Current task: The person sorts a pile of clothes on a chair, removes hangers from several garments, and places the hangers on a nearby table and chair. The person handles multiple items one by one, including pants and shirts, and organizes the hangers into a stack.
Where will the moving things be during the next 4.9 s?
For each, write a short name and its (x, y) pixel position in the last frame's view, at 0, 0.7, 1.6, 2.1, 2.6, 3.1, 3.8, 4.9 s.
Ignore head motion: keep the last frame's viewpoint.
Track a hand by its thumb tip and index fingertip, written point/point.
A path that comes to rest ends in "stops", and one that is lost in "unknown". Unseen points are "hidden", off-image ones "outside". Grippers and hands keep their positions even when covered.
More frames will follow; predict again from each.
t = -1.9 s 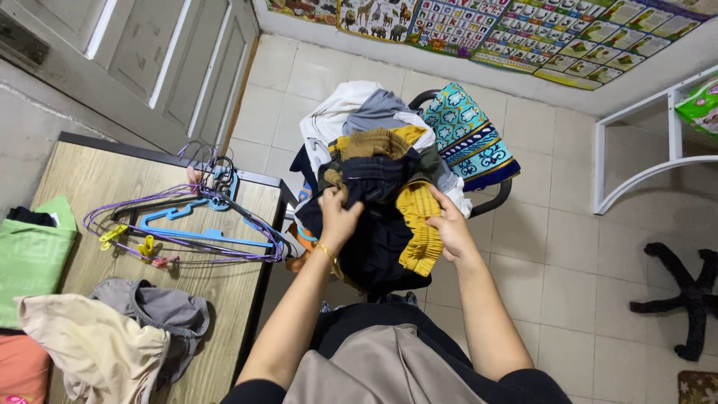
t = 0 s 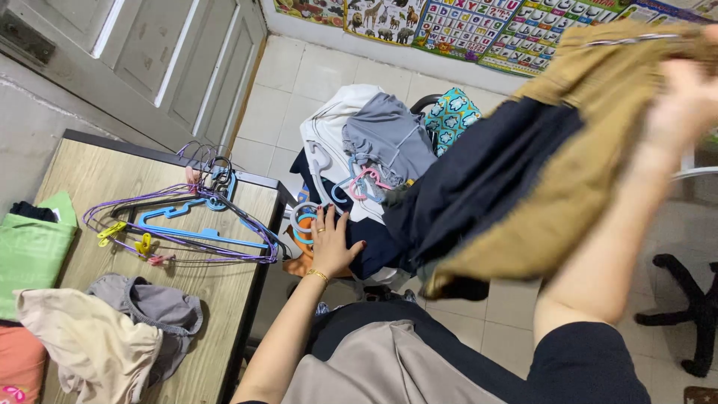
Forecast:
brown, black and yellow pants bundle: (527, 168) (465, 174) stops
bunch of gray garments: (389, 137) (389, 137) (333, 134) (330, 196) (330, 191) (334, 185) stops
pink plastic hanger: (368, 183) (365, 180) (404, 118) (366, 201) (384, 196) (378, 202) (401, 196) (402, 210)
light blue plastic hanger: (350, 185) (350, 185) (389, 122) (355, 217) (361, 213) (361, 213) (361, 213) hidden
left hand: (365, 245)/(346, 215) (361, 243)/(345, 215) (360, 246)/(346, 217) (336, 232)/(327, 220) (373, 246)/(350, 230) (384, 247)/(368, 241) (369, 253)/(369, 264) (347, 229)/(342, 229)
right hand: (660, 68)/(704, 28) (373, 199)/(381, 170) (390, 151)/(393, 147) (359, 217)/(367, 206) (383, 202)/(384, 196) (374, 212)/(378, 202) (402, 174)/(408, 169) (421, 211)/(420, 210)

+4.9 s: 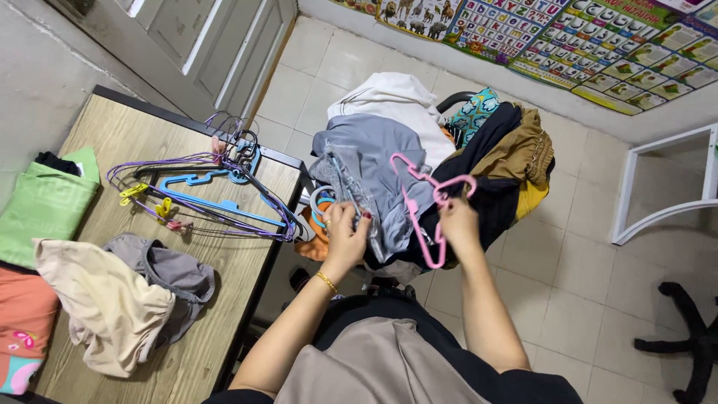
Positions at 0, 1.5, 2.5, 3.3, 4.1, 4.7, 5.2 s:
pink plastic hanger: (426, 204) (427, 199) (434, 204) (427, 198) (424, 214) (432, 198) (409, 196)
light blue plastic hanger: hidden (402, 194) (403, 210) (422, 283) (421, 208) (430, 210) (406, 212)
left hand: (369, 217)/(363, 216) (392, 276)/(392, 264) (412, 282)/(414, 241) (380, 214)/(358, 188) (361, 217)/(362, 210) (271, 176)/(251, 181) (267, 190)/(263, 191)
right hand: (444, 208)/(442, 207) (405, 188)/(404, 194) (417, 200)/(417, 204) (409, 264)/(422, 272) (435, 210)/(446, 220) (441, 197)/(439, 203) (417, 195)/(411, 200)

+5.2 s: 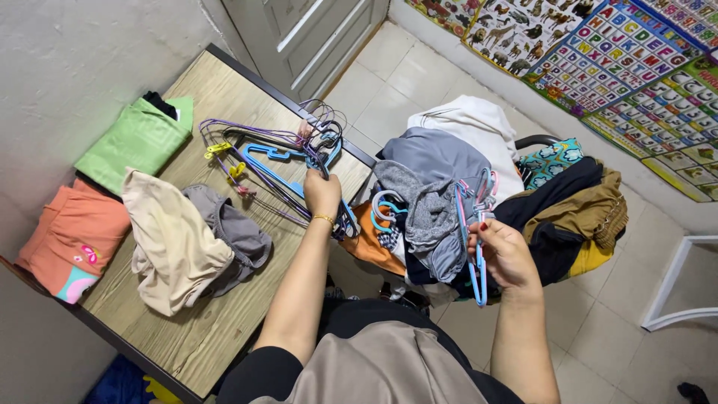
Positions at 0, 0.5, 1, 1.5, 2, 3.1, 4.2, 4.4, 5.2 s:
pink plastic hanger: (471, 222) (445, 215) (432, 230) (419, 229) (420, 234) (319, 190) (321, 172) (308, 180) (302, 177)
light blue plastic hanger: (473, 238) (450, 229) (424, 233) (413, 232) (410, 236) (320, 184) (321, 179) (306, 183) (301, 181)
blue plastic hanger: (286, 174) (286, 175) (286, 172) (280, 173) (278, 184) stops
bunch of purple and black wire hangers with pegs: (280, 168) (276, 166) (274, 164) (272, 164) (270, 159) (233, 192) stops
left hand: (331, 178)/(326, 178) (326, 177)/(325, 182) (330, 175)/(326, 178) (326, 181)/(318, 180) (324, 176)/(317, 177) (270, 200)/(262, 202) (250, 202)/(260, 206) (256, 204)/(266, 208) (258, 202)/(269, 206)
right hand: (481, 223)/(472, 227) (456, 211)/(448, 215) (434, 216)/(426, 222) (418, 219)/(412, 226) (420, 216)/(411, 222) (332, 178)/(328, 184) (334, 168)/(335, 169) (322, 173)/(323, 180) (329, 184)/(339, 179)

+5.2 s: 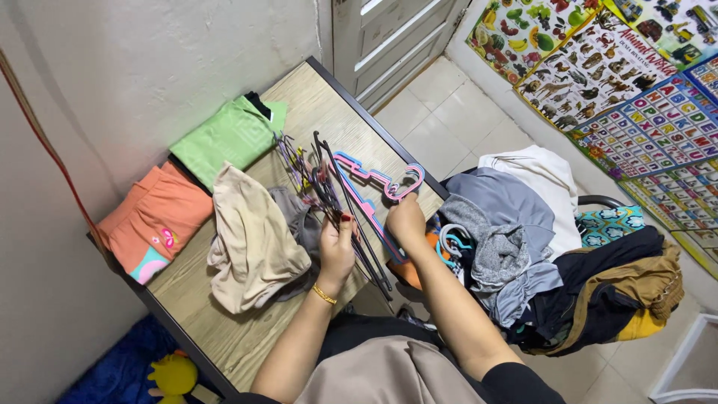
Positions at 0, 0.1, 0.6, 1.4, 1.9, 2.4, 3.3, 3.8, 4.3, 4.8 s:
pink plastic hanger: (372, 196) (372, 197) (461, 225) outside outside outside outside outside outside outside
light blue plastic hanger: (370, 200) (370, 200) (463, 214) outside outside outside outside outside outside outside
blue plastic hanger: (366, 204) (366, 204) (471, 202) outside outside outside outside outside outside outside
bunch of purple and black wire hangers with pegs: (328, 202) (331, 199) (433, 166) outside outside outside outside outside outside outside
left hand: (341, 216)/(348, 222) (343, 215)/(350, 223) (417, 217)/(419, 224) outside outside outside outside outside outside outside
right hand: (398, 208)/(407, 205) (396, 209)/(406, 204) (455, 225)/(451, 231) outside outside outside outside outside outside outside

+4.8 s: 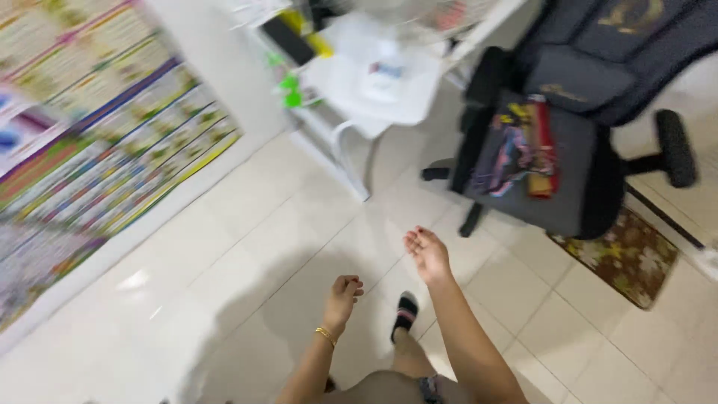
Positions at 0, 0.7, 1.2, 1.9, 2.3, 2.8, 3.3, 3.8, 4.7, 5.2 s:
left hand: (355, 283)/(359, 281) outside outside outside outside outside outside unknown
right hand: (418, 232)/(418, 230) outside outside outside outside outside outside outside outside outside

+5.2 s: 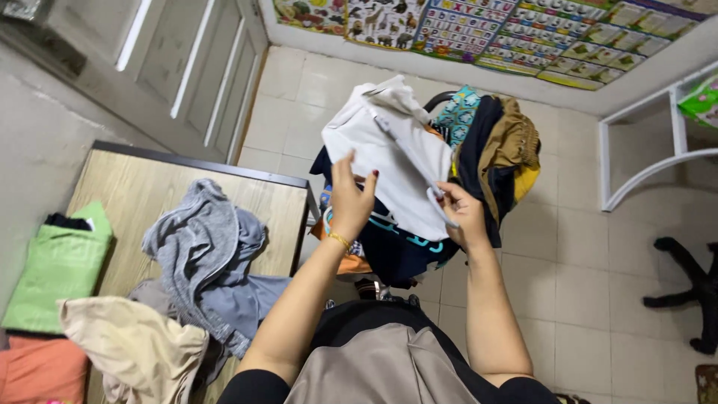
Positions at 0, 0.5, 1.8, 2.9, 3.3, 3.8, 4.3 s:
white garment: (387, 151) (399, 146) (388, 150) (388, 150) (388, 150) (397, 148) (408, 149)
gray plastic hanger: (413, 168) (409, 176) (437, 197) (190, 241) (193, 232) stops
white plastic hanger: (417, 176) (404, 186) (384, 196) (384, 196) (359, 201) (385, 197) (400, 197)
left hand: (373, 173)/(354, 153) (369, 139)/(368, 140) (374, 186)/(368, 163) (266, 250)/(275, 249) (347, 246)/(331, 251) (356, 186)/(344, 175) (375, 167)/(376, 162)
right hand: (442, 194)/(435, 183) (440, 210)/(433, 199) (465, 206)/(454, 205) (300, 229)/(286, 221) (370, 211)/(366, 198) (394, 212)/(395, 204) (416, 214)/(411, 201)

